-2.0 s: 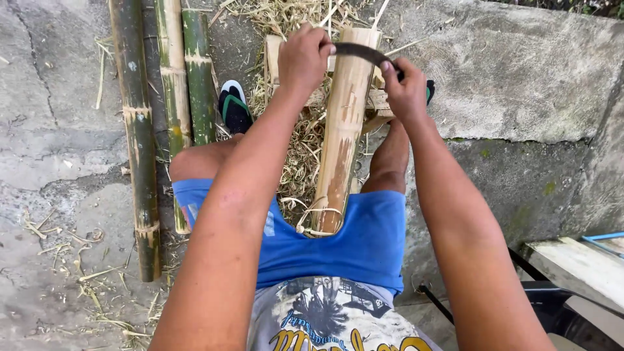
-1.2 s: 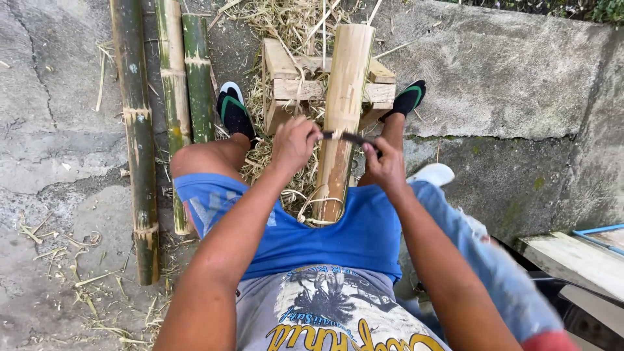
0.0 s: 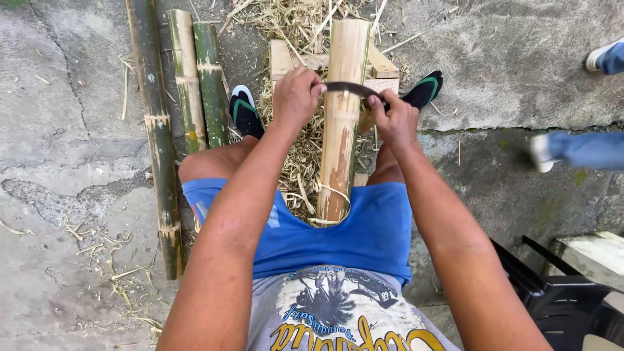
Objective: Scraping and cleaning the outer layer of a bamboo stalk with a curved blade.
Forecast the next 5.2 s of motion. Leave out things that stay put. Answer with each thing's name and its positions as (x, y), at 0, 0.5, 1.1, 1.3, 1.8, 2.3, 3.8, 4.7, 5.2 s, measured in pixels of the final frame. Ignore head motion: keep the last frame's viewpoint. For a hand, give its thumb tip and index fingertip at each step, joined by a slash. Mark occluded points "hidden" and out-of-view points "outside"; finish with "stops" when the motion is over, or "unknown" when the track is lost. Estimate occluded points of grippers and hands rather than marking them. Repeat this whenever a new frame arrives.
curved metal blade: (357, 89) (350, 199) (368, 58) (366, 65) (356, 138) (358, 135) (345, 204) (358, 94) (345, 195)
left hand: (325, 87)/(317, 90) (313, 198)/(312, 200) (338, 51)/(329, 53) (336, 58)/(326, 62) (324, 133)/(317, 137) (324, 134)/(319, 137) (309, 202)/(309, 204) (325, 89)/(318, 93) (310, 200)/(309, 201)
right hand: (371, 96)/(380, 101) (364, 196)/(369, 202) (381, 68)/(385, 81) (380, 75)/(378, 87) (370, 146)/(372, 149) (373, 140)/(375, 141) (360, 202)/(364, 201) (373, 101)/(377, 106) (357, 200)/(362, 202)

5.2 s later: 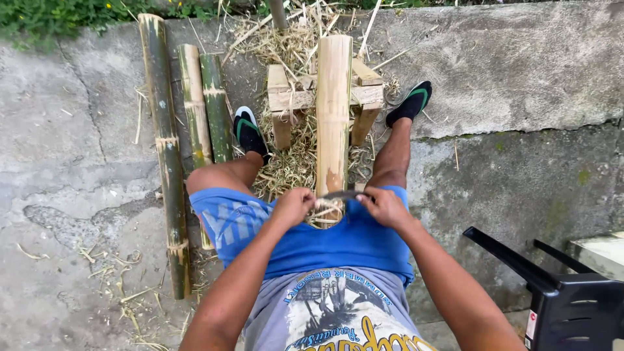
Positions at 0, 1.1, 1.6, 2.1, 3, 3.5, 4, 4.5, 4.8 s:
curved metal blade: (347, 194) (334, 147) (351, 126) (365, 91) (345, 198) (359, 111) (358, 128) (348, 209) (396, 125)
left hand: (314, 201)/(313, 201) (303, 148)/(299, 151) (322, 123)/(320, 124) (338, 84)/(332, 85) (314, 198)/(313, 198) (332, 108)/(328, 109) (332, 126)/(326, 126) (321, 220)/(320, 218) (332, 150)/(316, 136)
right hand: (359, 197)/(364, 200) (346, 151)/(357, 160) (365, 134)/(366, 137) (374, 100)/(375, 105) (358, 195)/(365, 197) (369, 119)/(374, 124) (366, 134)/(367, 138) (358, 206)/(361, 203) (398, 157)/(390, 161)

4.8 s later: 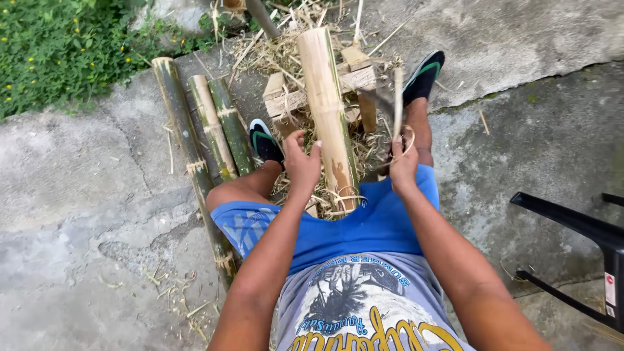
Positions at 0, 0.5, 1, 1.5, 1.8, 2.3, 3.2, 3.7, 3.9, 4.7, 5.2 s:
curved metal blade: (384, 104) (414, 44) outside (368, 51) (340, 93) (327, 44) (336, 103) (339, 112) (339, 112) (342, 145) (345, 129)
pale peeled bamboo stalk: (329, 113) (336, 113) (337, 121) (322, 119) (334, 128) stops
left hand: (319, 143)/(301, 132) (357, 138)/(320, 126) (350, 142)/(332, 126) (335, 144)/(325, 134) (307, 119)/(291, 100) (293, 51)/(292, 56) (305, 107)/(303, 116) (305, 119)/(306, 118) (306, 119)/(305, 121) (307, 150)/(306, 154) (312, 138)/(312, 141)
right hand: (393, 136)/(387, 142) (414, 77)/(414, 80) (399, 22)/(403, 26) (377, 77)/(375, 84) (362, 101)/(363, 112) (343, 47)/(351, 58) (354, 106)/(363, 117) (353, 117)/(364, 124) (352, 117)/(363, 123) (356, 148)/(367, 153) (360, 131)/(368, 137)

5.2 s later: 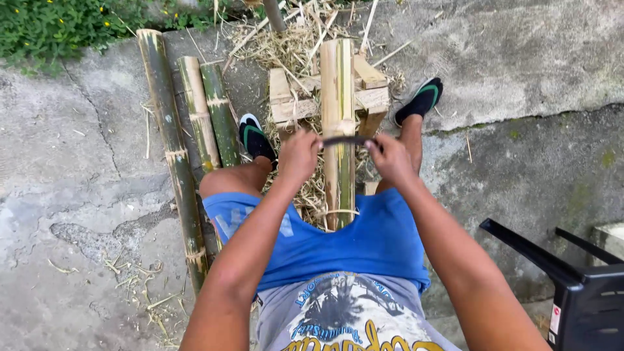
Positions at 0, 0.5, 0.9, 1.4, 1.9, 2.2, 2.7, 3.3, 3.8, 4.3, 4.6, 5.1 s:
curved metal blade: (353, 139) (353, 44) (351, 89) (350, 124) (350, 125) (350, 121) (348, 147) (351, 136) (352, 214) (346, 128) (343, 130) (350, 220)
left hand: (318, 144)/(317, 147) (314, 44)/(309, 53) (315, 90)/(310, 97) (315, 121)/(314, 125) (314, 119)/(313, 122) (317, 116)/(314, 118) (319, 141)/(314, 144) (321, 132)/(316, 134) (320, 215)/(320, 216) (314, 127)/(312, 130) (315, 131)/(312, 132) (321, 221)/(317, 224)
right hand: (368, 144)/(374, 149) (364, 54)/(369, 66) (365, 94)/(372, 103) (365, 129)/(369, 135) (363, 129)/(370, 136) (363, 130)/(369, 137) (362, 152)/(368, 157) (363, 144)/(371, 151) (367, 216)/(374, 220) (360, 135)/(369, 140) (356, 137)/(368, 145) (364, 221)/(372, 222)

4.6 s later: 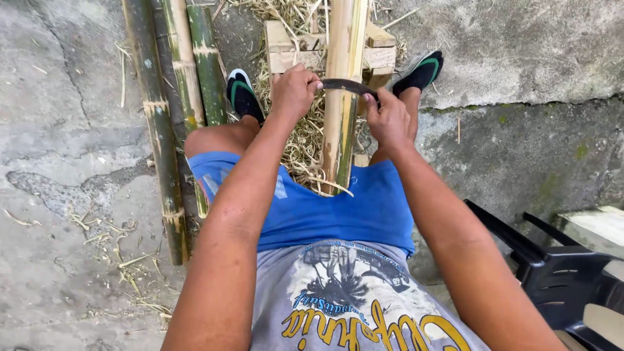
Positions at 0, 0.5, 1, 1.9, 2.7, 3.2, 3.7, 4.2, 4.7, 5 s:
curved metal blade: (352, 86) (348, 183) (352, 76) (350, 120) (349, 157) (357, 128) (344, 82) (345, 64) outside (355, 39)
left hand: (322, 84)/(318, 85) (318, 182)/(314, 185) (319, 74)/(317, 75) (315, 118)/(315, 122) (316, 158)/(315, 160) (322, 114)/(322, 111) (317, 65)/(305, 62) (314, 49)/(314, 50) outside (324, 3)/(324, 6)
right hand: (366, 95)/(377, 105) (363, 184)/(370, 186) (367, 84)/(377, 92) (365, 125)/(374, 132) (362, 161)/(370, 166) (368, 150)/(369, 137) (379, 92)/(377, 78) (382, 62)/(380, 55) outside (388, 42)/(388, 40)

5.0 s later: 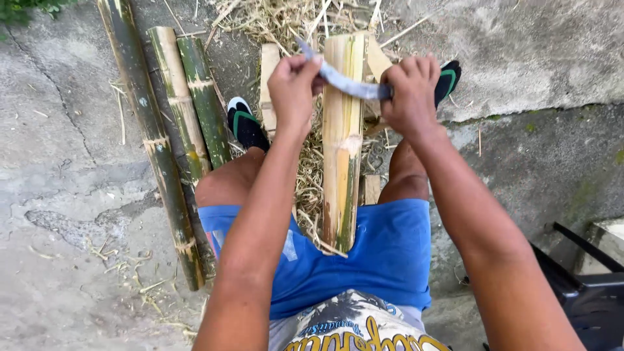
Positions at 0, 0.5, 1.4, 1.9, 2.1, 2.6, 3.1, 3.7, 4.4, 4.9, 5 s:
curved metal blade: (353, 89) (346, 114) (347, 131) (349, 80) (358, 23) (354, 105) (352, 24) (349, 109) (363, 40) (363, 81) (361, 94)
left hand: (316, 59)/(316, 62) (312, 96)/(314, 104) (311, 112)/(313, 118) (305, 63)/(311, 68) outside/(316, 4) (320, 83)/(320, 90) outside/(312, 6) (313, 91)/(314, 100) (316, 8)/(312, 23) (334, 79)/(325, 80) (334, 93)/(324, 97)
right hand: (391, 85)/(390, 83) (379, 109)/(380, 104) (387, 124)/(385, 116) (391, 71)/(390, 69) (408, 27)/(397, 23) (393, 103)/(389, 96) (395, 22)/(392, 20) (395, 100)/(391, 92) (396, 53)/(394, 46) (378, 89)/(383, 95) (376, 101)/(381, 107)

